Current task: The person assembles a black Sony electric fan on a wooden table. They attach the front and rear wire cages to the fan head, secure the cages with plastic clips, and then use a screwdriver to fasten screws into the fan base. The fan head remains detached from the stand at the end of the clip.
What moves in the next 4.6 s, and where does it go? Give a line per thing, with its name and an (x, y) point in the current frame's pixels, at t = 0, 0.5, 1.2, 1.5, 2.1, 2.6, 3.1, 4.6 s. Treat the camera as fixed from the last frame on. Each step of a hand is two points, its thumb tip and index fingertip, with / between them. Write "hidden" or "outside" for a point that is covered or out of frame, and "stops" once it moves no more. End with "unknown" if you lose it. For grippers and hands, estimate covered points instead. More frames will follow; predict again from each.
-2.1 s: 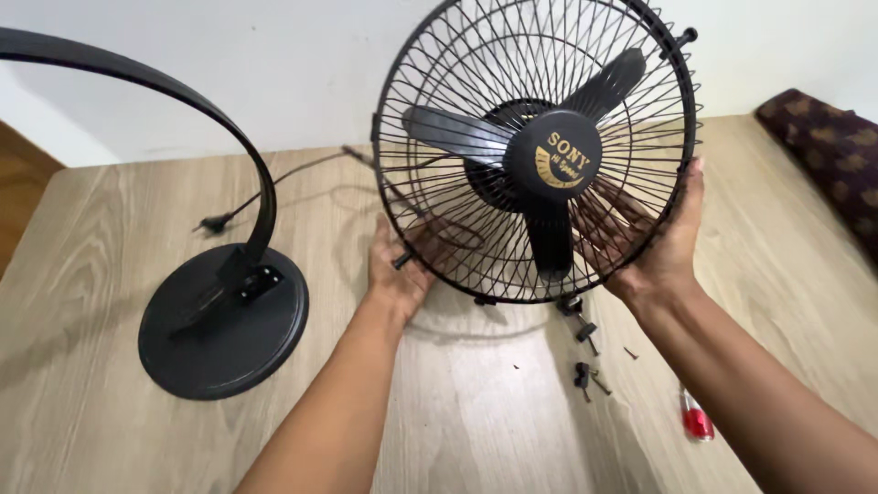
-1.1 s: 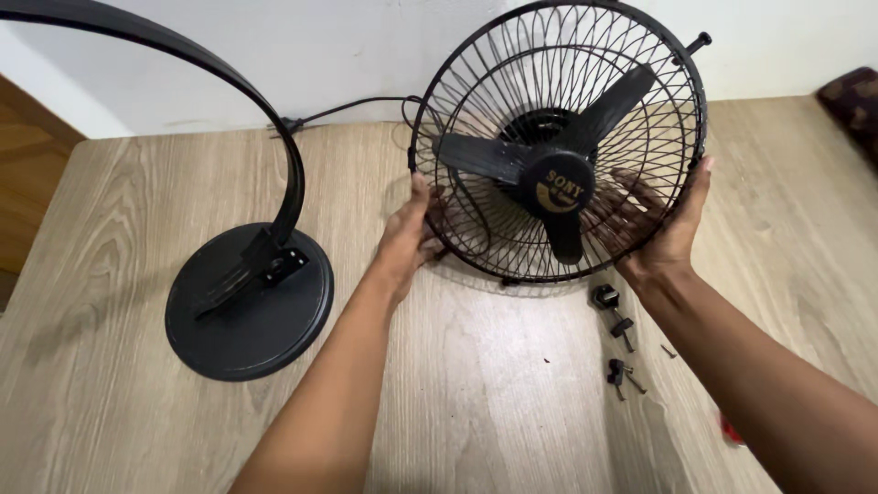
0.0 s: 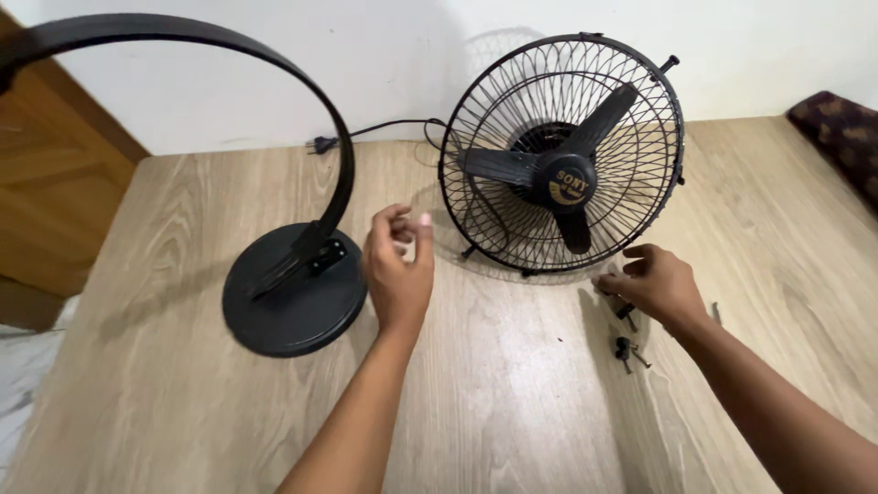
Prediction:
black fan stand with round base and curved arm: (307, 255) (315, 253) (325, 262) (367, 294) (414, 323) stops
black star knob bolt: (606, 284) (569, 304) (497, 344) (462, 345) (450, 326) (439, 325) stops
left hand: (429, 223)/(409, 216) (319, 279)/(284, 227) (334, 277)/(316, 252) (378, 298)/(351, 282) (430, 334)/(408, 271) (420, 313)/(416, 274) (422, 312)/(417, 272) (417, 316)/(412, 277)
right hand: (605, 280)/(636, 262) (596, 285)/(602, 276) (527, 323)/(511, 332) (491, 337)/(479, 317) (458, 333)/(467, 309) (445, 332)/(453, 309) (455, 303)/(448, 324) (450, 288)/(456, 331)

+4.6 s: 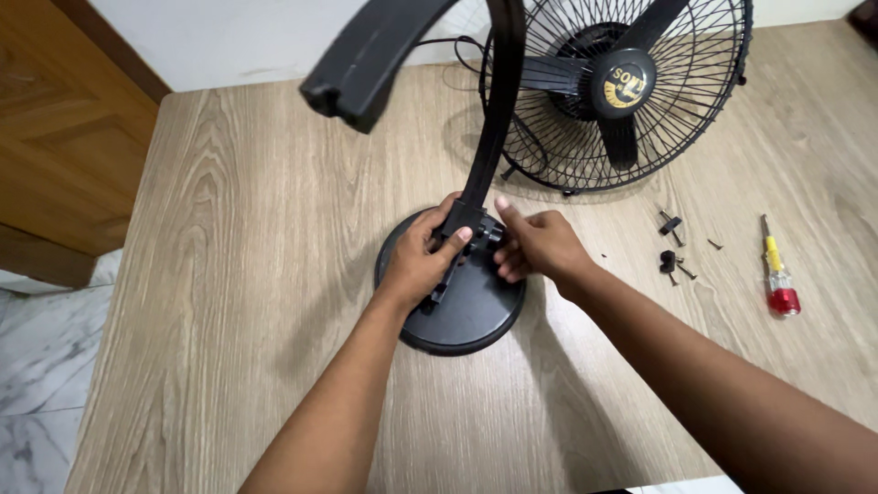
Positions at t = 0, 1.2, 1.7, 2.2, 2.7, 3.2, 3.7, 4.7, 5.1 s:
right hand: (500, 203)/(505, 247) (512, 199)/(503, 229) (486, 248)/(499, 225) (514, 202)/(490, 269) (490, 255)/(504, 231) (489, 254)/(514, 226) (488, 252)/(499, 231) (487, 239)/(493, 246) (489, 222)/(495, 240)

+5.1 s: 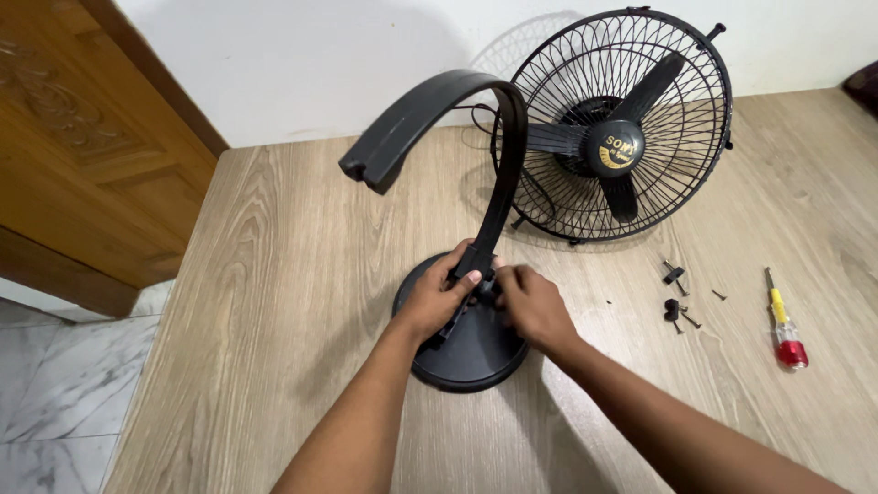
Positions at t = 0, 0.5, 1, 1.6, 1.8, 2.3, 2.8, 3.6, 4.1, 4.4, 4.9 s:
black fan stand with round base and curved arm: (469, 285) (469, 283) (469, 284) (469, 284) (468, 284) (469, 281) (469, 281) (474, 291) (466, 288) (463, 287) (466, 305)
black star knob bolt: (492, 281) (494, 266) (485, 257) (482, 258) (481, 260) (487, 264) (492, 266) (516, 299) stops
left hand: (479, 276)/(471, 240) (480, 273)/(471, 238) (478, 274)/(471, 239) (481, 275)/(472, 239) (481, 275)/(472, 241) (481, 273)/(471, 243) (478, 275)/(471, 239) (488, 292)/(464, 261) (493, 283)/(441, 231) (412, 258)/(398, 279) (424, 275)/(401, 310)
right hand: (497, 263)/(504, 280) (497, 280)/(504, 289) (491, 285)/(509, 269) (499, 274)/(511, 279) (501, 269)/(511, 285) (507, 268)/(496, 292) (520, 250)/(505, 291) (539, 294)/(533, 296) (540, 300)/(533, 300) (521, 310)/(533, 306) (517, 317)/(521, 316)

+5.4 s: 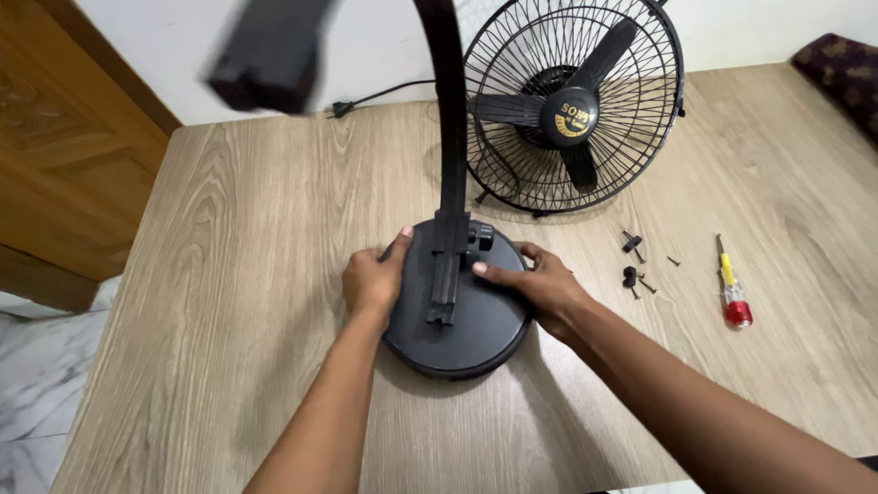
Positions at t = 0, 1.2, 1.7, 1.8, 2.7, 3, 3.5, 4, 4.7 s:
black fan stand with round base and curved arm: (450, 268) (482, 179) (498, 183) (499, 183) (535, 241) (556, 246) (561, 230) (553, 221) (564, 235)
left hand: (410, 232)/(398, 277) (440, 161)/(418, 139) (456, 153)/(479, 172) (514, 163)/(486, 164) (543, 159)/(488, 156) (544, 97)/(545, 137) (494, 84)/(517, 116) (471, 89)/(494, 124) (503, 117)/(508, 137)
right hand: (478, 269)/(505, 252) (522, 229)/(550, 179) (502, 257)/(532, 187) (492, 270)/(525, 193) (566, 173)/(579, 109) (581, 156)/(592, 153) (572, 104)/(610, 124) (649, 64)/(625, 126) (693, 265)/(691, 251)

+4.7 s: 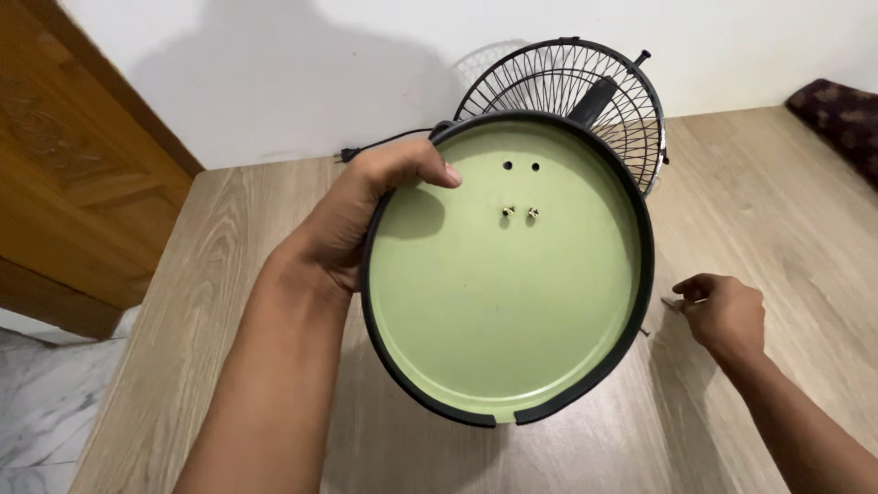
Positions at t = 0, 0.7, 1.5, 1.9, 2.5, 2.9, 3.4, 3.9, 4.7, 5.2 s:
black fan stand with round base and curved arm: (508, 268) (508, 265) (478, 260) (483, 263) (490, 271) stops
small metal screw: (671, 302) (661, 257) (485, 141) (566, 92) (552, 97) (555, 90) (552, 89) (552, 87) hidden hidden
left hand: (446, 168)/(457, 184) (440, 165)/(454, 190) (425, 148)/(442, 166) (425, 143)/(452, 167) (432, 137)/(448, 171) (430, 133)/(454, 161) (435, 128)/(459, 161) (435, 126)/(462, 163) (433, 117)/(461, 158) (441, 121)/(461, 156)
right hand: (682, 305)/(679, 291) (686, 267)/(676, 258) (512, 149)/(520, 132) (598, 104)/(594, 81) (570, 113)/(572, 99) (570, 110)/(576, 98) (569, 103)/(579, 88) (570, 102)/(587, 87) (542, 111)/(558, 88) (547, 112)/(557, 96)

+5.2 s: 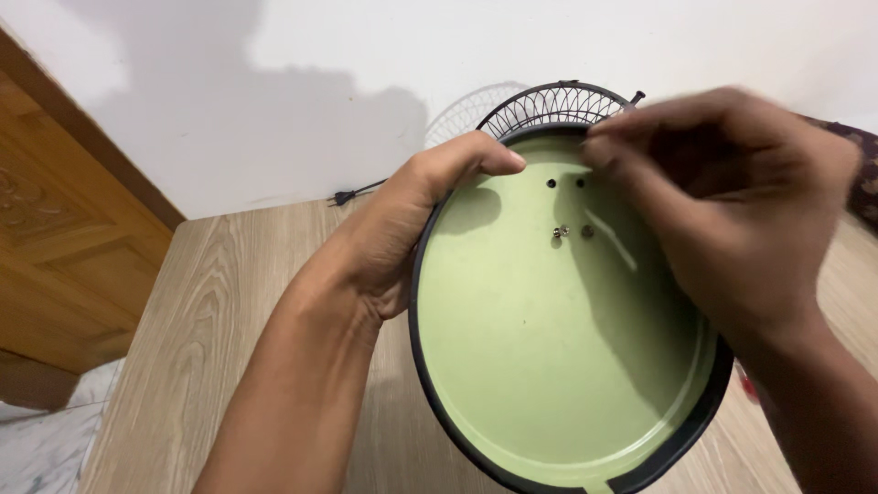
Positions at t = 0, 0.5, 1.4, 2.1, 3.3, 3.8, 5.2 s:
left hand: (509, 155)/(520, 190) (509, 150)/(523, 187) (496, 185)/(509, 207) (503, 162)/(519, 192) (512, 120)/(529, 172) (505, 104)/(525, 166) (494, 137)/(509, 187)
right hand: (618, 142)/(630, 126) (640, 154)/(638, 146) (631, 155)/(629, 155) (620, 166)/(622, 163) (611, 161)/(622, 159) (608, 166)/(621, 166) (630, 96)/(638, 66)

